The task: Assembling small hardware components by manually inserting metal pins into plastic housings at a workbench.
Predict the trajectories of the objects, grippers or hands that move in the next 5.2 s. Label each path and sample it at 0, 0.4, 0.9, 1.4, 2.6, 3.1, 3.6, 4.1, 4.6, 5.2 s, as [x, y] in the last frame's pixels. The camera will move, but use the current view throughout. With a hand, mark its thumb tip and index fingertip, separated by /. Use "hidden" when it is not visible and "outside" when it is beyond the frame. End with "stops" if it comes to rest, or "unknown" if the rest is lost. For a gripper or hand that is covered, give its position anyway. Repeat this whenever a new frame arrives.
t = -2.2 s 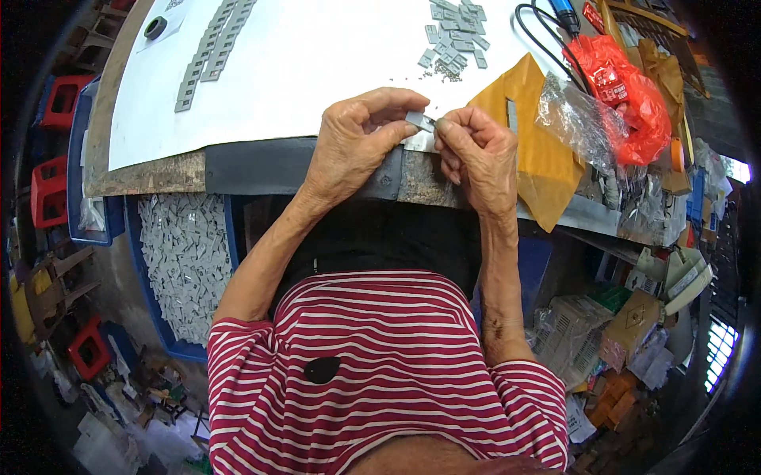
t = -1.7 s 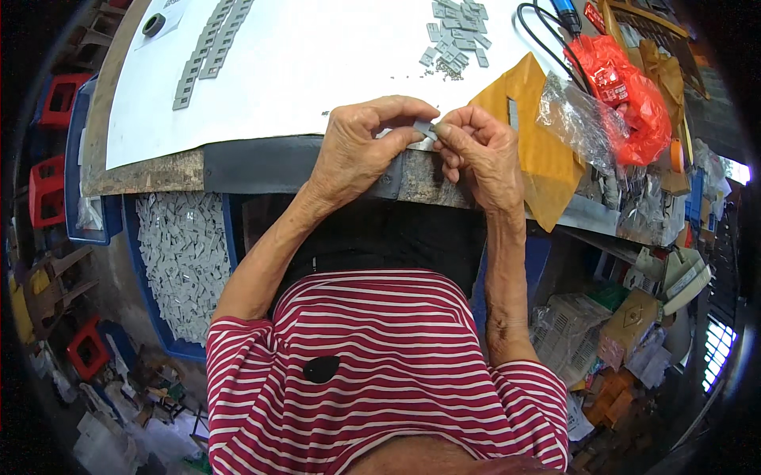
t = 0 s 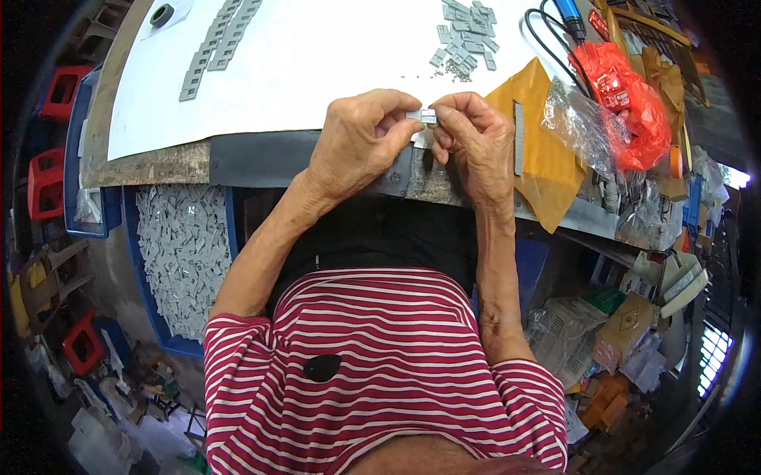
gray plastic housing: [422, 116] [419, 116] [419, 116] [413, 117] [410, 107] [340, 69] [261, 79] [235, 87] [248, 87] [312, 97]
left hand: [416, 125]/[415, 107] [412, 126]/[411, 108] [413, 125]/[412, 108] [413, 126]/[414, 108] [399, 113]/[402, 98] [344, 73]/[337, 68] [259, 81]/[257, 71] [229, 90]/[229, 80] [241, 90]/[240, 81] [300, 106]/[301, 90]
right hand: [442, 107]/[436, 108] [436, 109]/[433, 109] [436, 110]/[434, 112] [425, 108]/[429, 112] [423, 101]/[420, 104] [430, 104]/[422, 106] [428, 105]/[419, 105] [427, 107]/[420, 107] [427, 106]/[418, 107] [356, 90]/[351, 84]

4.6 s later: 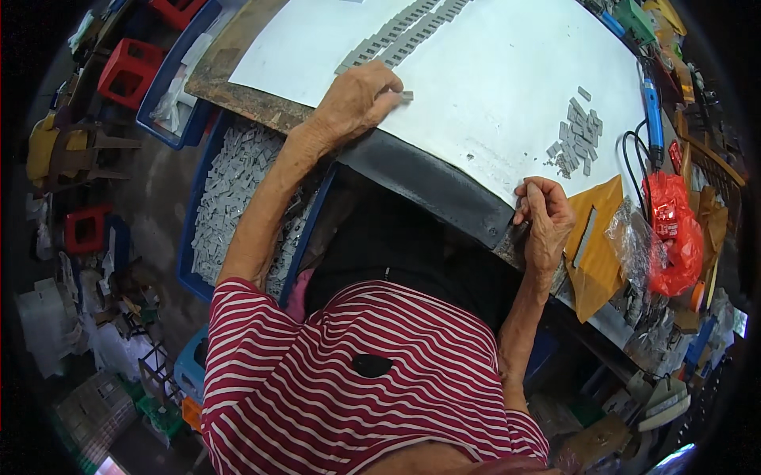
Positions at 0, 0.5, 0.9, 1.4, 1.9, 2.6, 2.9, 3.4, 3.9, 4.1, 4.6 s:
gray plastic housing: [403, 96] [458, 136] [474, 149] [475, 151] [475, 151] [417, 108] [391, 87] [385, 82] [380, 74] stops
left hand: [397, 96]/[397, 87] [445, 138]/[452, 126] [462, 152]/[469, 138] [464, 154]/[475, 142] [461, 153]/[471, 141] [410, 111]/[414, 98] [384, 90]/[386, 79] [377, 83]/[379, 74] [370, 75]/[376, 67] [369, 74]/[377, 67] [416, 97]/[429, 87]
right hand: [534, 185]/[526, 182] [497, 149]/[490, 141] [486, 151]/[481, 144] [488, 151]/[482, 147] [488, 150]/[480, 148] [491, 151]/[482, 146] [488, 149]/[480, 145] [487, 152]/[480, 145] [487, 153]/[479, 146] [485, 152]/[479, 146] [487, 162]/[480, 154]

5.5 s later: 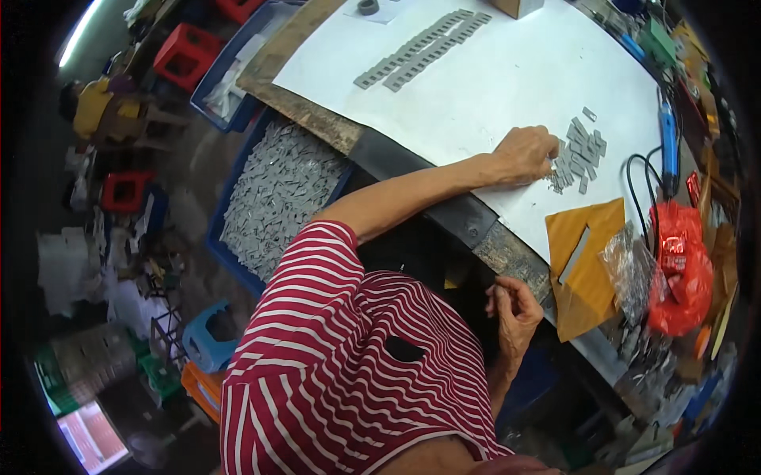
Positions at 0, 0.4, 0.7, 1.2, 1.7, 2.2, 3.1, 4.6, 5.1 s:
gray plastic housing: hidden hidden [521, 170] [509, 175] [508, 176] [510, 179] [511, 177] [519, 195] [519, 200]
left hand: [548, 169]/[548, 157] [548, 164]/[549, 152] [524, 176]/[520, 170] [509, 176]/[516, 165] [506, 173]/[507, 169] [508, 176]/[508, 171] [508, 175]/[512, 172] [517, 198]/[528, 194] [518, 201]/[527, 198]
right hand: [499, 289]/[498, 278] [492, 273]/[489, 264] [512, 274]/[510, 266] [584, 275]/[582, 269] [601, 244]/[600, 240] [592, 230]/[594, 229] [595, 232]/[599, 230] [534, 204]/[533, 200] [528, 206]/[529, 205]

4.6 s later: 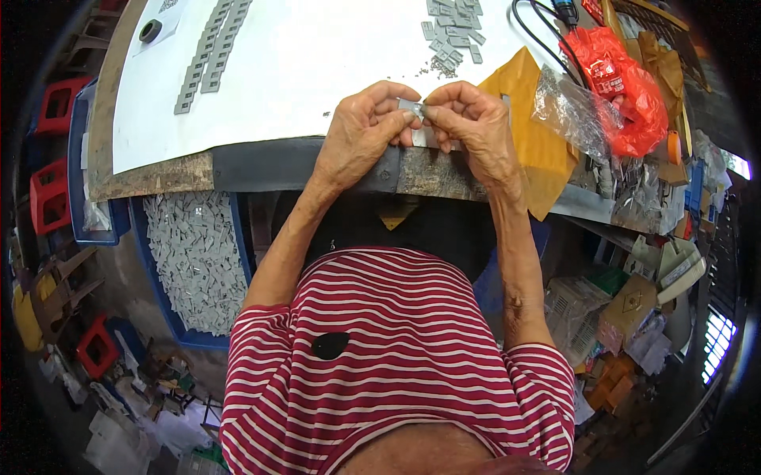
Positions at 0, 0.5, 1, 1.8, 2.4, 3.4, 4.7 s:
gray plastic housing: [410, 108] [412, 113] [413, 114] [388, 113] [214, 108] [205, 100] [207, 98]
left hand: [409, 113]/[418, 101] [412, 117]/[421, 106] [411, 117]/[416, 109] [382, 119]/[380, 106] [219, 110]/[216, 99] [204, 99]/[205, 89] [421, 29]/[418, 16]
right hand: [432, 108]/[429, 104] [427, 113]/[427, 110] [424, 115]/[424, 115] [410, 106]/[406, 108] [416, 108]/[409, 109] [416, 112]/[410, 109] [498, 153]/[494, 145]

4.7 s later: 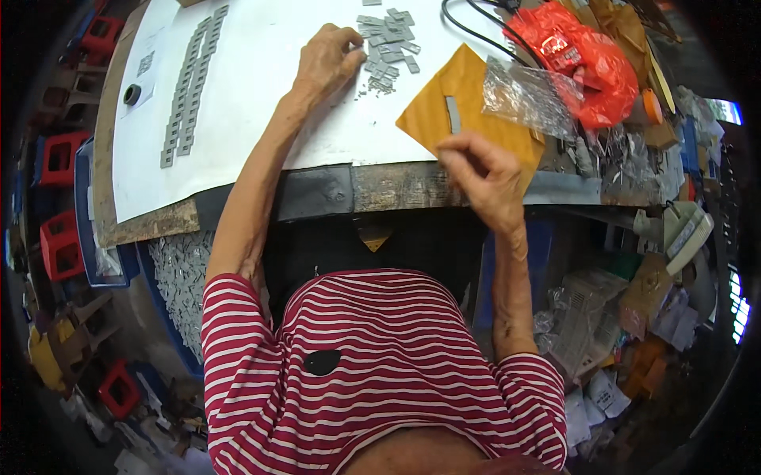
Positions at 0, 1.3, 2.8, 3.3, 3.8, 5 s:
small metal pin: hidden hidden hidden hidden [459, 90] [396, 117]
left hand: [362, 54]/[358, 42] [334, 134]/[335, 125] [337, 137]/[342, 125] stops
right hand: [446, 156]/[442, 149] [461, 96]/[461, 94] [459, 96]/[459, 94] [461, 95]/[463, 92] [461, 88]/[464, 98] [407, 113]/[395, 119]

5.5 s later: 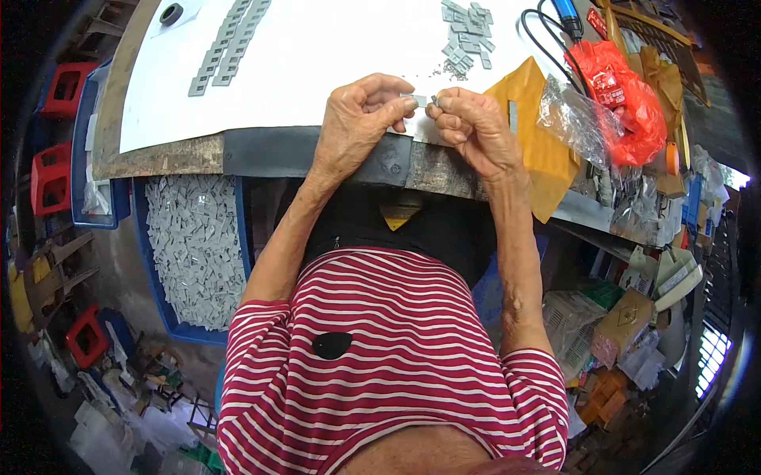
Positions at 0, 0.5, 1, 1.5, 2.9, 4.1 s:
gray plastic housing: [414, 101] [414, 103] [415, 104] [411, 100] [409, 120] [414, 117]
left hand: [413, 104]/[412, 93] [413, 109]/[415, 94] [412, 109]/[420, 95] [408, 102]/[415, 89] [405, 114]/[409, 111] [407, 122]/[409, 112]
right hand: [448, 99]/[439, 102] [437, 106]/[434, 99] [437, 110]/[434, 101] [428, 122]/[423, 113] [419, 122]/[424, 115] [420, 123]/[424, 116]

